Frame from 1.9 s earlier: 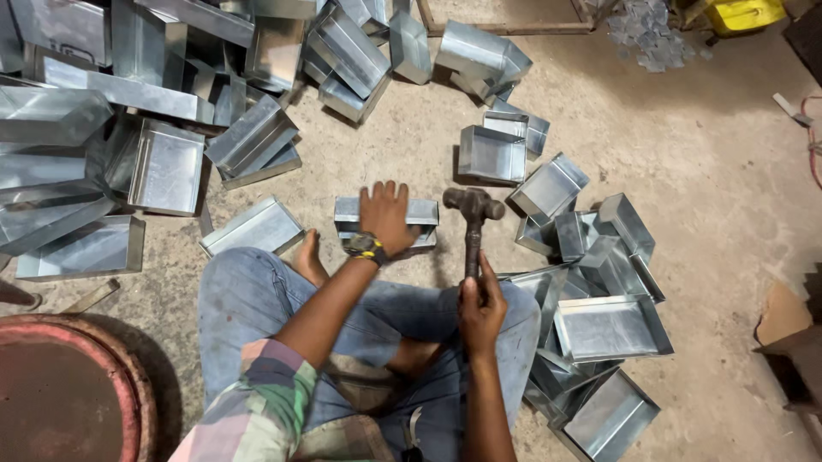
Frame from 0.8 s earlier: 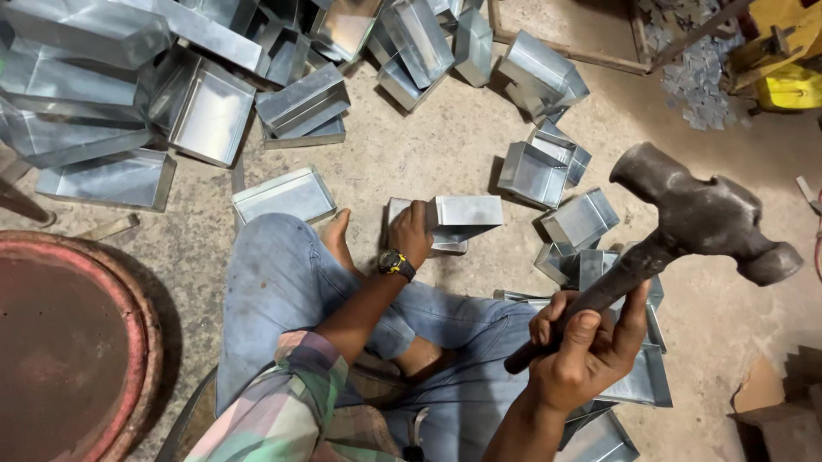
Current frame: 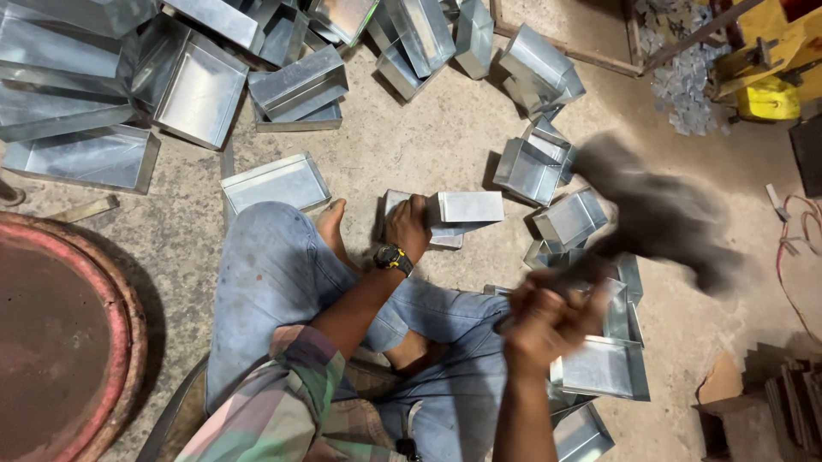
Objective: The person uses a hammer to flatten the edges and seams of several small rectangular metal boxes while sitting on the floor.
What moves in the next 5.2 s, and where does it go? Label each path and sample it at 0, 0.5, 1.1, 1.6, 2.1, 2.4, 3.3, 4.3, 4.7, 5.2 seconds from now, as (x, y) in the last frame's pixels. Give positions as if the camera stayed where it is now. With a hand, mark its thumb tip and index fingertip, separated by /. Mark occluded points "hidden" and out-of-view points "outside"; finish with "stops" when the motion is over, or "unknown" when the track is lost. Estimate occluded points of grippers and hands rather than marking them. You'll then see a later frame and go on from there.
ball-peen hammer: (623, 234) (511, 245) (499, 242) (500, 238) (540, 243) (535, 255) (576, 260) (485, 228) (452, 227) (558, 279)
rectangular metal box: (462, 212) (461, 214) (464, 207) (460, 202) (437, 215) (440, 214) (479, 209) (470, 215) (470, 209) (449, 216)
left hand: (425, 223)/(423, 204) (426, 225)/(425, 205) (430, 226)/(426, 202) (427, 221)/(421, 197) (442, 210)/(445, 200) (444, 208)/(446, 199) (438, 217)/(446, 195) (434, 231)/(433, 210) (431, 224)/(428, 207) (453, 214)/(457, 204)
right hand: (551, 285)/(605, 268) (493, 301)/(513, 272) (486, 305)/(507, 278) (482, 297)/(502, 271) (517, 300)/(540, 278) (506, 298)/(529, 278) (546, 313)/(579, 287) (483, 291)/(497, 261) (455, 295)/(467, 266) (520, 330)/(552, 311)

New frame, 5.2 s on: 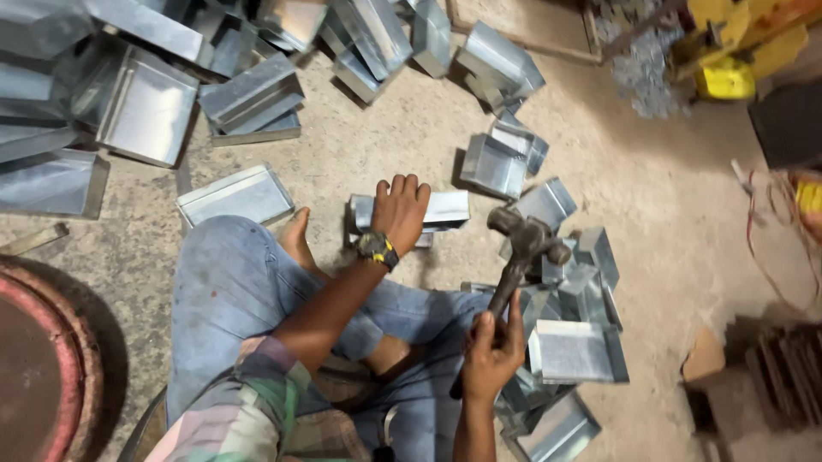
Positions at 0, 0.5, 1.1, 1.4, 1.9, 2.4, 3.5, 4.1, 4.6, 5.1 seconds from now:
ball-peen hammer: (519, 262) (510, 268) (507, 220) (434, 198) (428, 226) (440, 241) (532, 274) (521, 259) (502, 248) (474, 222)
rectangular metal box: (411, 210) (412, 211) (424, 219) (420, 217) (420, 220) (403, 217) (411, 212) (418, 214) (440, 220) (438, 222)
left hand: (415, 208)/(417, 198) (370, 215)/(356, 184) (368, 226)/(364, 204) (369, 228)/(362, 202) (372, 228)/(365, 204) (366, 228)/(356, 197) (419, 207)/(421, 196) (420, 210)/(429, 198) (408, 237)/(404, 210) (410, 241)/(404, 214)
right hand: (486, 316)/(516, 294) (485, 316)/(510, 294) (455, 279)/(491, 262) (448, 255)/(455, 220) (426, 284)/(439, 259) (424, 283)/(443, 261) (499, 306)/(520, 292) (494, 298)/(512, 281) (482, 299)/(519, 266) (477, 278)/(487, 242)

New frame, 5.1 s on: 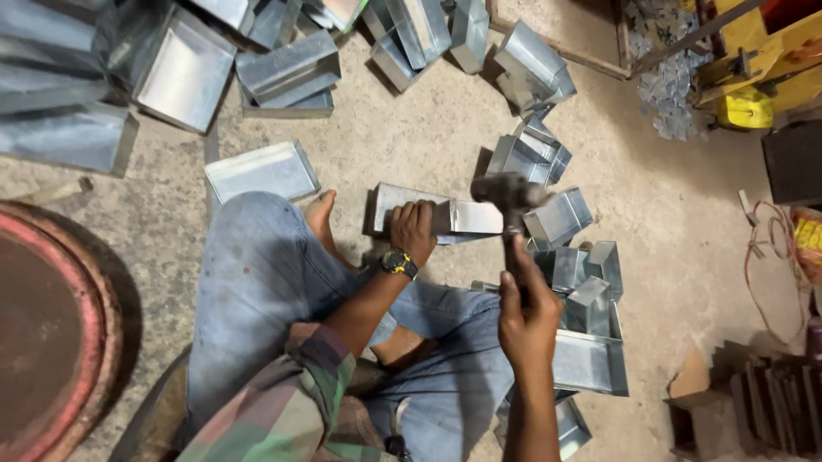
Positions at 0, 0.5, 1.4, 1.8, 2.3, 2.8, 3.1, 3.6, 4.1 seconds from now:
ball-peen hammer: (512, 221) (502, 243) (545, 236) (503, 234) (539, 241) (490, 228) (568, 260) (503, 245) (497, 242)
rectangular metal box: (465, 218) (459, 218) (429, 210) (435, 206) (439, 207) (449, 206) (454, 207) (450, 203) (442, 205)
left hand: (435, 233)/(433, 206) (426, 223)/(430, 203) (436, 202)/(439, 193) (432, 198)/(434, 191) (432, 196)/(435, 190) (449, 199)/(451, 195) (448, 201)/(450, 192) (438, 196)/(444, 186) (436, 190)/(438, 183)
right hand: (509, 276)/(523, 242) (492, 291)/(504, 260) (527, 283)/(553, 256) (490, 267)/(513, 244) (519, 272)/(543, 252) (478, 276)/(496, 250) (531, 285)/(560, 270) (494, 277)/(518, 255) (481, 273)/(503, 251)

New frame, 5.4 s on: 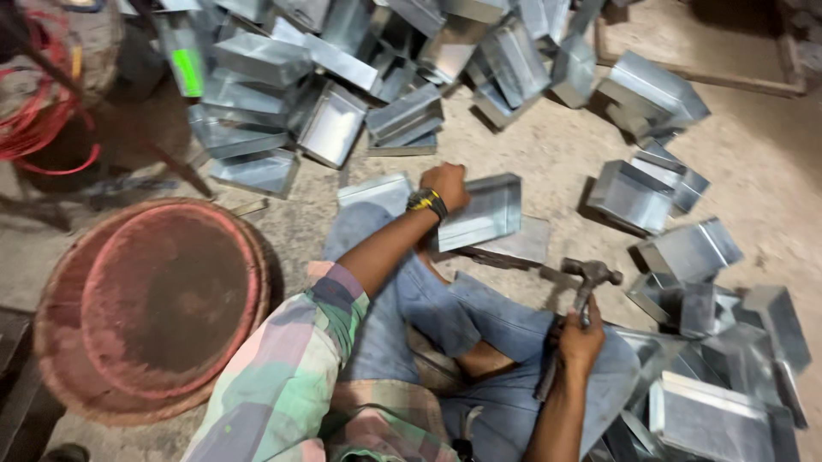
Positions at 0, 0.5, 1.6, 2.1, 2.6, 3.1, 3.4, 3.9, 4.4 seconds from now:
ball-peen hammer: (584, 293) (578, 292) (551, 272) (556, 271) (554, 276) (639, 259) (569, 238) (589, 244) (575, 240)
rectangular metal box: (479, 212) (289, 18) hidden hidden (314, 21) stops
rectangular metal box: (629, 196) (629, 196) (636, 192) (616, 186) (520, 212) (520, 193) (519, 190) (505, 216) (505, 227)
left hand: (463, 195)/(457, 180) (272, 24)/(256, 69) (595, 210)/(595, 205) (575, 203)/(574, 203) (466, 235)/(468, 230) (520, 201)/(513, 163) (515, 205)/(514, 163) (502, 239)/(505, 190) (501, 245)/(505, 195)
right hand: (569, 310)/(588, 293) (564, 310)/(585, 296) (534, 310)/(554, 277) (541, 302)/(556, 279) (543, 300)/(554, 292) (592, 297)/(628, 284) (551, 273)/(577, 257) (563, 283)/(585, 269) (559, 272)/(580, 256)

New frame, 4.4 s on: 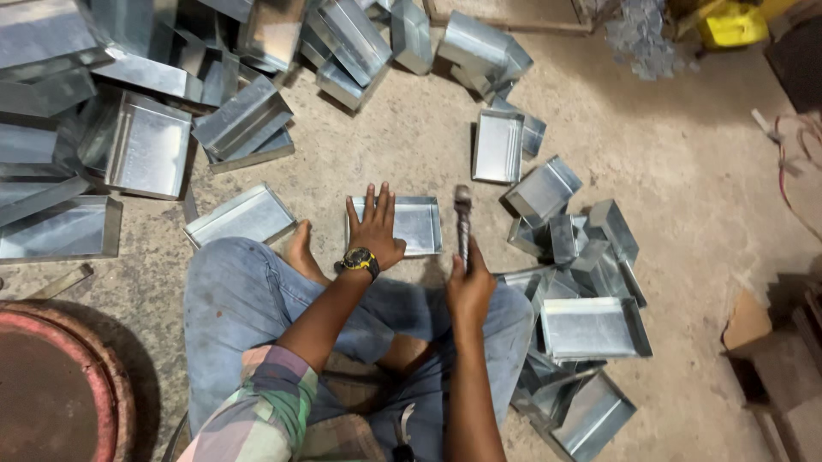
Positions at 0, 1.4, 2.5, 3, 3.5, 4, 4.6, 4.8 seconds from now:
ball-peen hammer: (462, 221) (457, 220) (491, 233) (596, 254) (518, 233) (632, 282) (432, 224) (422, 224)
rectangular metal box: (394, 226) (397, 191) (395, 207) (394, 216) (398, 214) (392, 217) (402, 214) (406, 215)
left hand: (397, 241)/(387, 189) (413, 206)/(387, 158) (392, 192)/(394, 185) (405, 226)/(401, 202) (401, 215)/(401, 201) (348, 233)/(326, 206) (366, 231)/(354, 207) (367, 233)/(355, 209)
right hand: (456, 256)/(470, 234) (453, 258)/(467, 239) (484, 271)/(497, 250) (545, 278)/(550, 259) (493, 271)/(508, 248) (553, 310)/(589, 283) (418, 254)/(432, 235) (411, 258)/(421, 239)

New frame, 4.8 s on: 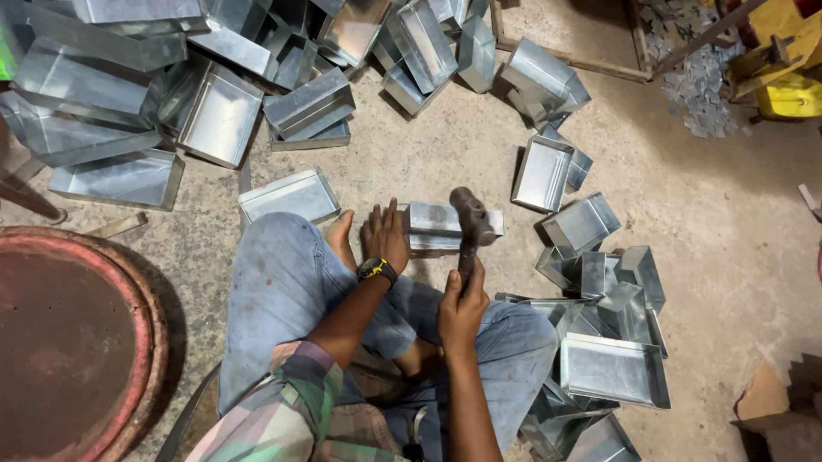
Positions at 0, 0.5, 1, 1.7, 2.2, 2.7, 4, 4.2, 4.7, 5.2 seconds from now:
ball-peen hammer: (470, 236) (563, 240) (566, 234) (520, 242) (503, 237) (586, 215) (502, 249) (534, 261) (451, 238) (514, 246)
rectangular metal box: (447, 225) (442, 220) (452, 208) (430, 227) (428, 224) (454, 225) (438, 224) (446, 228) (454, 223) (440, 221)
left hand: (405, 236)/(397, 210) (433, 204)/(438, 194) (420, 209)/(418, 178) (424, 223)/(428, 211) (425, 221)/(428, 210) (417, 237)/(415, 218) (436, 233)/(444, 211) (417, 221)/(422, 193) (406, 238)/(399, 230) (428, 207)/(435, 191)
right hand: (455, 267)/(466, 249) (541, 290)/(574, 261) (545, 276)/(573, 252) (502, 270)/(523, 248) (495, 277)/(508, 256) (538, 278)/(575, 243) (492, 290)/(511, 269) (514, 303)/(536, 282) (455, 278)/(474, 254) (503, 299)/(534, 270)

